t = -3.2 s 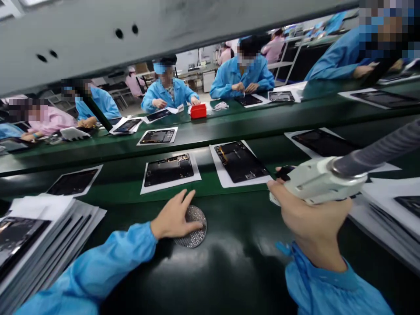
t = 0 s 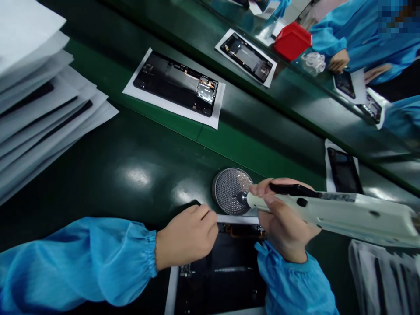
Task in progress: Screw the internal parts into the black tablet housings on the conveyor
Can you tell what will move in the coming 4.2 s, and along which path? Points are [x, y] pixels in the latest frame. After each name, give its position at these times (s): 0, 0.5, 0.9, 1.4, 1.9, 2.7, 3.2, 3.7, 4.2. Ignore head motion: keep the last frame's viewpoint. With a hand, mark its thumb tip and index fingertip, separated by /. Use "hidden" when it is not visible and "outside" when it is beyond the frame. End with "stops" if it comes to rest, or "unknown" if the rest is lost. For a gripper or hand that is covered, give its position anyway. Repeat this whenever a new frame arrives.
white electric screwdriver: [331, 213] [348, 229] [365, 295] [351, 285] [327, 272] [321, 270] [350, 252] [324, 217] [324, 217]
left hand: [212, 226]/[209, 229] [210, 226]/[210, 228] [223, 226]/[219, 227] [229, 232]/[221, 232] [221, 245]/[221, 233] [224, 249]/[220, 237] [226, 250]/[229, 227] [226, 256]/[229, 230] [227, 256]/[229, 231]
right hand: [267, 194]/[278, 183] [288, 208]/[304, 195] [276, 247]/[290, 237] [274, 243]/[290, 233] [266, 239]/[277, 229] [259, 239]/[269, 233] [289, 224]/[315, 215] [264, 199]/[277, 189] [262, 197]/[274, 188]

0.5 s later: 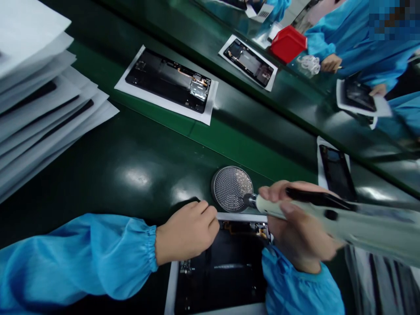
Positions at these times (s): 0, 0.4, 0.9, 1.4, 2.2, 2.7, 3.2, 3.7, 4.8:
white electric screwdriver: [341, 220] [357, 282] [345, 273] [322, 262] [317, 261] [344, 243] [319, 210] [320, 210] [318, 263]
left hand: [210, 223]/[210, 225] [223, 224]/[219, 224] [228, 229]/[220, 229] [221, 242]/[221, 230] [223, 246]/[220, 234] [225, 246]/[229, 224] [226, 252]/[228, 228] [226, 253]/[229, 228] [221, 250]/[226, 224]
right hand: [285, 202]/[300, 189] [274, 241]/[287, 230] [272, 237]/[287, 226] [264, 234]/[275, 222] [258, 234]/[267, 227] [287, 219]/[310, 208] [262, 195]/[274, 185] [260, 193]/[272, 184] [256, 234]/[265, 224]

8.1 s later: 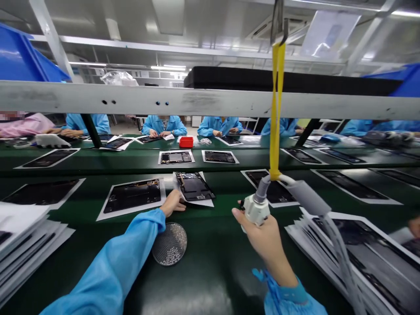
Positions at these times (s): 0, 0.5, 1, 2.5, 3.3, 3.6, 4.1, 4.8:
white electric screwdriver: [255, 211] [303, 218] [206, 226] [167, 231] [172, 238] [185, 237] [175, 248] [180, 243]
black tablet housing on white sheet: [194, 186] [201, 210] outside outside stops
left hand: [189, 198]/[187, 196] [183, 225]/[183, 213] outside [165, 303]/[164, 309] [166, 298]/[166, 303] [178, 292]/[178, 297] [181, 296]/[179, 305] [170, 292]/[171, 305]
right hand: [234, 209]/[238, 208] [265, 214]/[280, 212] [198, 231]/[202, 219] [167, 246]/[168, 233] [173, 247]/[177, 222] [183, 249]/[183, 232] [176, 263]/[174, 248] [182, 249]/[183, 236]

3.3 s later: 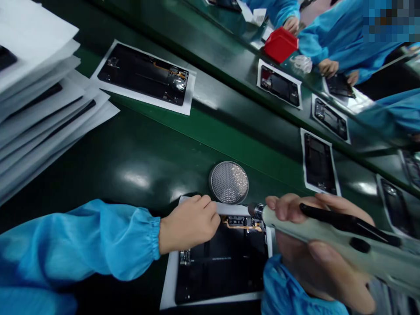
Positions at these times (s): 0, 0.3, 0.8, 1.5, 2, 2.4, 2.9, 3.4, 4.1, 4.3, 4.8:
white electric screwdriver: [348, 242] [350, 244] [351, 264] [340, 241] [351, 245] outside [386, 256] [314, 239] [307, 236] stops
left hand: [211, 218]/[208, 220] [219, 216]/[216, 217] [224, 222]/[216, 223] [215, 216]/[210, 221] [221, 217]/[214, 218] [220, 216]/[216, 214] [217, 214]/[215, 214] [220, 213]/[218, 214] [220, 213]/[218, 215] [218, 213]/[219, 214] [216, 213]/[218, 215]
right hand: [307, 233]/[321, 197] [282, 218]/[282, 195] [263, 224]/[277, 215] [290, 224]/[305, 214] [289, 224]/[306, 214] [287, 218]/[306, 206] [273, 206]/[279, 199] [240, 212]/[250, 203] [228, 218]/[223, 220] stops

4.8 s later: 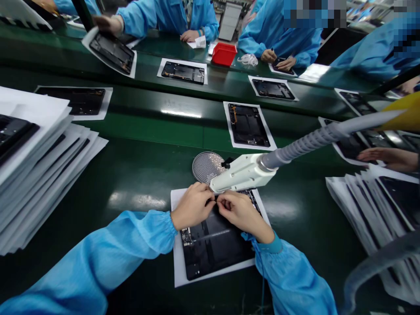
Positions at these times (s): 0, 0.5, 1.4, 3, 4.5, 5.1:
white electric screwdriver: [243, 173] [243, 173] [243, 173] [251, 166] [243, 173] [243, 171]
left hand: [211, 201]/[213, 203] [212, 201]/[215, 204] [188, 195]/[190, 199] [177, 178]/[177, 182] [213, 201]/[213, 203] [213, 201]/[213, 205]
right hand: [221, 203]/[219, 207] [220, 204]/[220, 209] [220, 202]/[223, 209] [230, 173]/[233, 153] [230, 178]/[230, 168] [229, 177]/[229, 168]

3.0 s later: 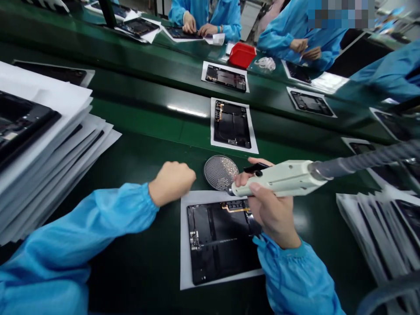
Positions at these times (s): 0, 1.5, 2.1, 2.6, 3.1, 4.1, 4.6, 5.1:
white electric screwdriver: [279, 179] [273, 187] [274, 185] [297, 190] [288, 196] [276, 195] [278, 199] [273, 203]
left hand: [187, 178]/[185, 182] [223, 206]/[221, 207] [222, 206]/[221, 209] [222, 209]/[221, 209] [224, 209]/[220, 210] [231, 229]/[227, 213] [227, 216]/[224, 212] [229, 215]/[226, 216]
right hand: [250, 182]/[252, 161] [252, 188]/[253, 177] [252, 187]/[252, 177] [257, 192]/[259, 174] [248, 196]/[252, 182] [242, 199]/[245, 186] [250, 199]/[252, 187] [252, 204]/[254, 189]

